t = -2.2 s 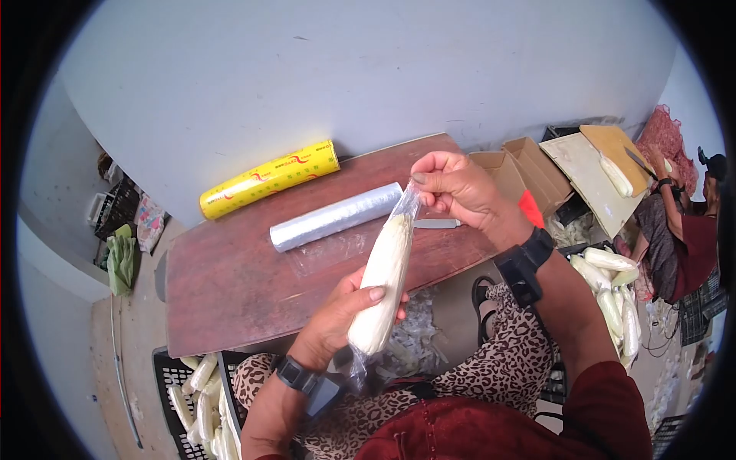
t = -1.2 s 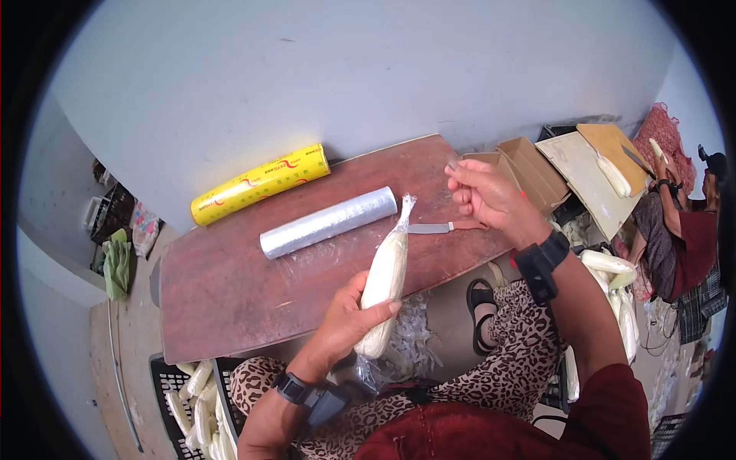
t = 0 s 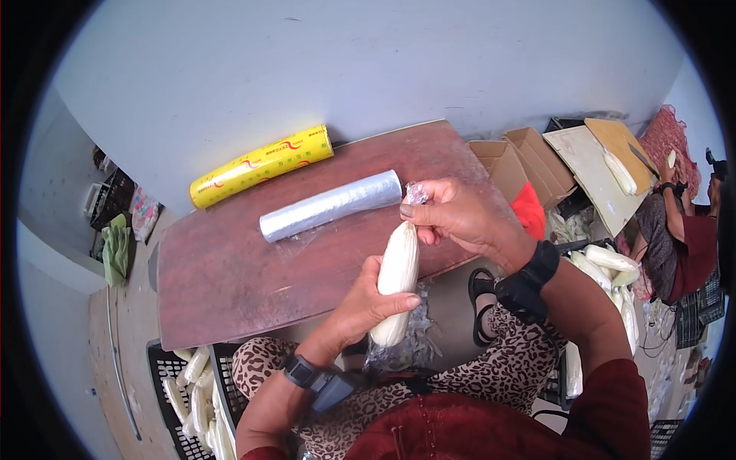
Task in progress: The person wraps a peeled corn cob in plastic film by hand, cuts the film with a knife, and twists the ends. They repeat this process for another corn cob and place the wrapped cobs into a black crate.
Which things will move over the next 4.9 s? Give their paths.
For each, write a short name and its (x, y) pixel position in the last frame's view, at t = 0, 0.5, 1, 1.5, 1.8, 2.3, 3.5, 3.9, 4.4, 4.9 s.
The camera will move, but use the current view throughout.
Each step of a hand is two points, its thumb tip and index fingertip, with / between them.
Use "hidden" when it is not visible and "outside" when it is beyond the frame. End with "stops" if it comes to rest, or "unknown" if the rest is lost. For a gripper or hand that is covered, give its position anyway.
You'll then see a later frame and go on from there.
film-wrapped corn cob: (396, 284) (400, 285) (401, 288) (388, 295) (382, 308) (375, 317) (375, 318) (377, 319) (375, 318) (394, 311)
left hand: (416, 295)/(399, 262) (400, 283)/(413, 259) (403, 280)/(415, 260) (406, 270)/(405, 255) (392, 266)/(407, 257) (392, 269)/(412, 282) (404, 288)/(397, 269) (390, 268)/(399, 267) (380, 257)/(391, 265) (418, 299)/(417, 264)
right hand: (403, 211)/(405, 216) (409, 212)/(410, 212) (406, 218)/(408, 215) (403, 225)/(401, 220) (407, 228)/(405, 227) (393, 256)/(392, 260) (386, 240)/(384, 231) (393, 224)/(397, 214) (382, 243)/(397, 254) (397, 240)/(402, 246)

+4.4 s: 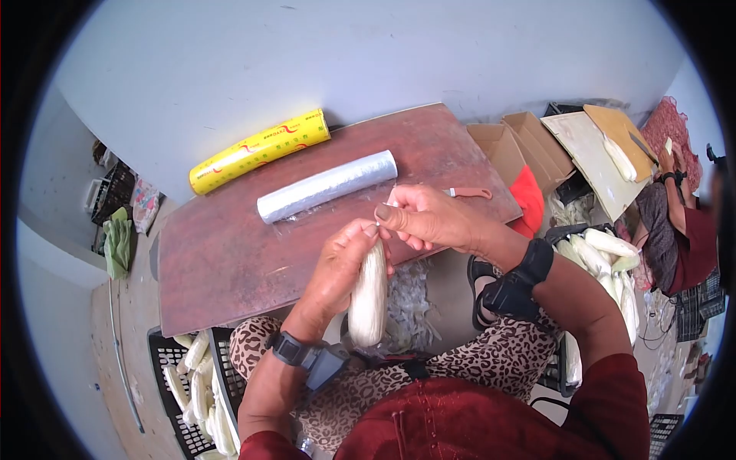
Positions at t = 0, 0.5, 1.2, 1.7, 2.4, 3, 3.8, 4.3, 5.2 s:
film-wrapped corn cob: (368, 290) (388, 283) (347, 242) (294, 228) (288, 227) (295, 232) (305, 223) (312, 223) (340, 216)
left hand: (373, 228)/(384, 237) (411, 270)/(411, 237) (337, 214)/(352, 206) (255, 196)/(273, 198) (245, 194)/(264, 196) (249, 198)/(273, 194) (272, 200)/(286, 193) (282, 200)/(296, 191) (310, 213)/(320, 208)
right hand: (374, 213)/(390, 226) (390, 211)/(395, 217) (383, 197)/(377, 191) (356, 270)/(364, 277) (389, 190)/(379, 216) (362, 261)/(360, 270) (383, 246)/(374, 242) (365, 238)/(360, 267) (406, 206)/(404, 207)

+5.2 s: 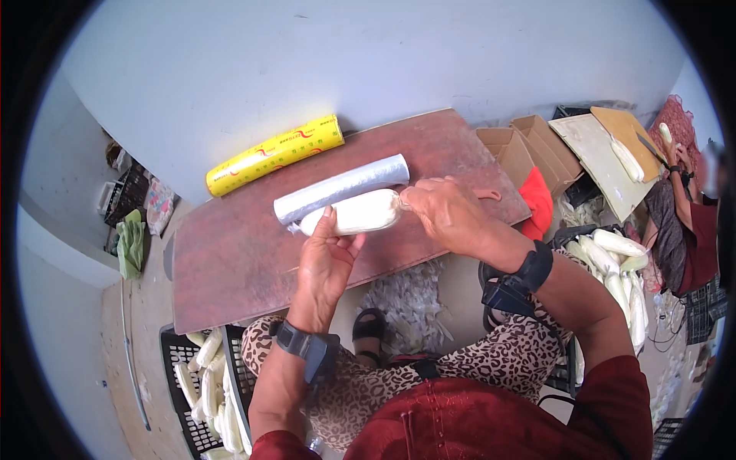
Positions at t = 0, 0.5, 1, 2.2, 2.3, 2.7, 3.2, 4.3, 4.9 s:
film-wrapped corn cob: (354, 214) (391, 216) (405, 231) (396, 278) (396, 280) (401, 279) (390, 288) (383, 302) (385, 298)
left hand: (326, 211)/(335, 207) (359, 225)/(394, 254) (438, 256)/(394, 209) (418, 270)/(410, 242) (411, 273)/(411, 245) (421, 297)/(420, 263) (401, 281)/(416, 276) (415, 277)/(411, 264) (402, 260)/(412, 268)
right hand: (417, 203)/(415, 205) (420, 200)/(417, 195) (423, 209)/(416, 205) (414, 235)/(413, 234) (414, 240)/(412, 241) (412, 259)/(414, 258) (415, 253)/(416, 249) (414, 229)/(417, 229) (399, 226)/(414, 228)

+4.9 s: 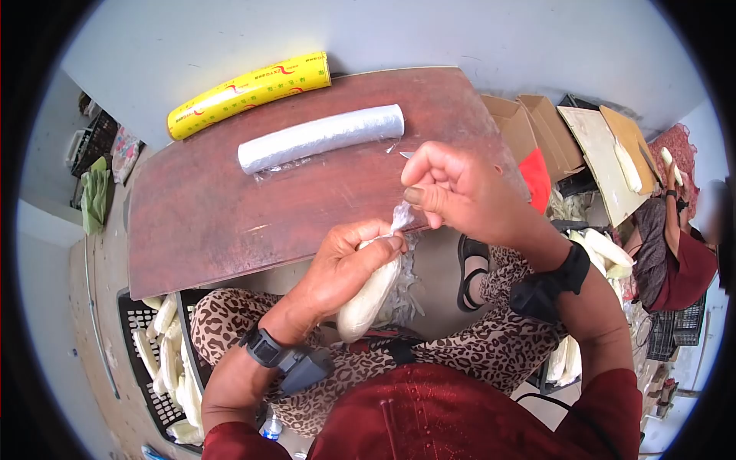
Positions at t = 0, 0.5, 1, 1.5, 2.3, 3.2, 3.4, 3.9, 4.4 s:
film-wrapped corn cob: (370, 287) (364, 297) (382, 281) (392, 272) (397, 271) (380, 303) (380, 302) (385, 288) (386, 286)
knife with orange handle: (408, 155) (408, 155) (408, 155) (408, 155) (408, 155) (408, 155) (408, 155) (408, 155) (457, 165)
left hand: (397, 241)/(407, 251) (406, 249)/(410, 248) (418, 275)/(383, 231) (398, 239)/(402, 217) (403, 245)/(408, 218) (386, 245)/(393, 255) (378, 243)/(386, 252) (379, 238)/(382, 243) (378, 237)/(384, 242)
right hand: (404, 199)/(420, 202) (392, 237)/(404, 228) (408, 221)/(402, 204) (421, 208)/(406, 189) (424, 202)/(406, 185) (392, 225)/(381, 217) (390, 225)/(378, 216) (389, 220)/(380, 212) (474, 174)/(475, 162)

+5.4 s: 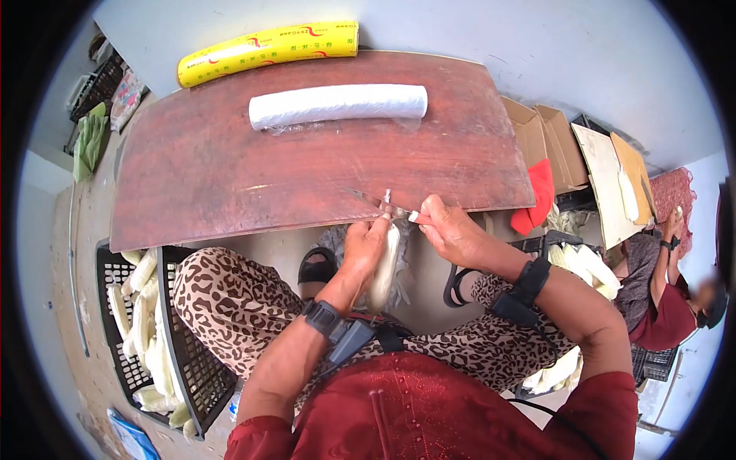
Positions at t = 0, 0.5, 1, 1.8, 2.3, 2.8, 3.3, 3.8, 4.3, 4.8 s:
film-wrapped corn cob: (384, 267) (383, 267) (377, 266) (383, 260) (383, 255) (411, 226) (409, 248) (365, 211) (356, 225) (343, 256)
knife with orange handle: (403, 213) (400, 212) (424, 222) (417, 216) (404, 235) (422, 185) (390, 203) (458, 121) (422, 137) (366, 171)
left hand: (384, 213)/(391, 219) (385, 212)/(391, 219) (382, 216)/(385, 222) (355, 204)/(362, 200) (347, 214)/(354, 200) (359, 187)/(384, 182) (384, 278)/(390, 213) (351, 248)/(329, 202) (351, 263)/(335, 243) (327, 246)/(338, 260)
right hand: (426, 226)/(429, 213) (431, 231)/(424, 219) (456, 246)/(448, 232) (409, 232)/(400, 239) (402, 281)/(396, 258) (426, 240)/(419, 210) (403, 253)/(399, 227) (435, 140)/(437, 165) (405, 176)/(410, 168) (381, 183)/(369, 172)

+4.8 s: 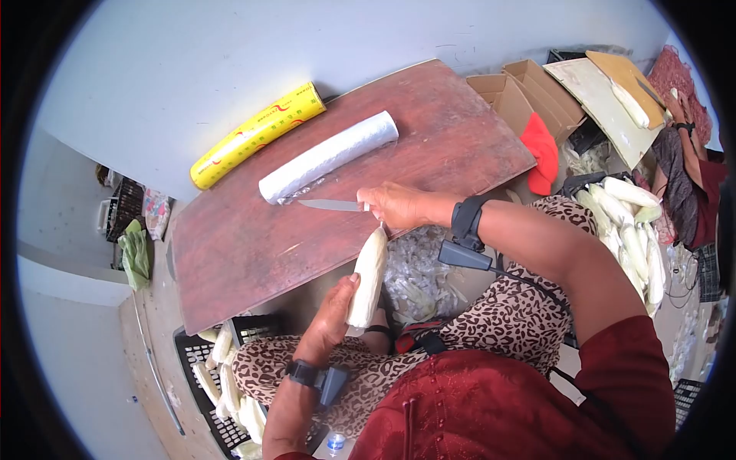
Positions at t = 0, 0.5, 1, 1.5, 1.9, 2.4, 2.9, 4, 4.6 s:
film-wrapped corn cob: (368, 279) (369, 282) (366, 286) (365, 289) (361, 290) (340, 294) (356, 281) (379, 275) (351, 275)
knife with orange handle: (358, 207) (363, 210) (380, 219) (388, 228) (387, 233) (419, 236) (431, 168) (398, 185) hidden
left hand: (352, 276)/(368, 284) (368, 274)/(375, 276) (363, 272)/(374, 274) (361, 275)/(373, 277) (354, 275)/(366, 280) (326, 280)/(344, 283) (347, 282)/(363, 277) (389, 299)/(371, 273) (345, 270)/(368, 263)
right hand: (377, 210)/(364, 205) (382, 220)/(377, 207) (400, 223)/(407, 216) (415, 236)/(409, 226) (416, 244)/(410, 233) (445, 246)/(439, 237) (452, 180)/(444, 171) (399, 220)/(406, 224) (373, 214)/(337, 210)

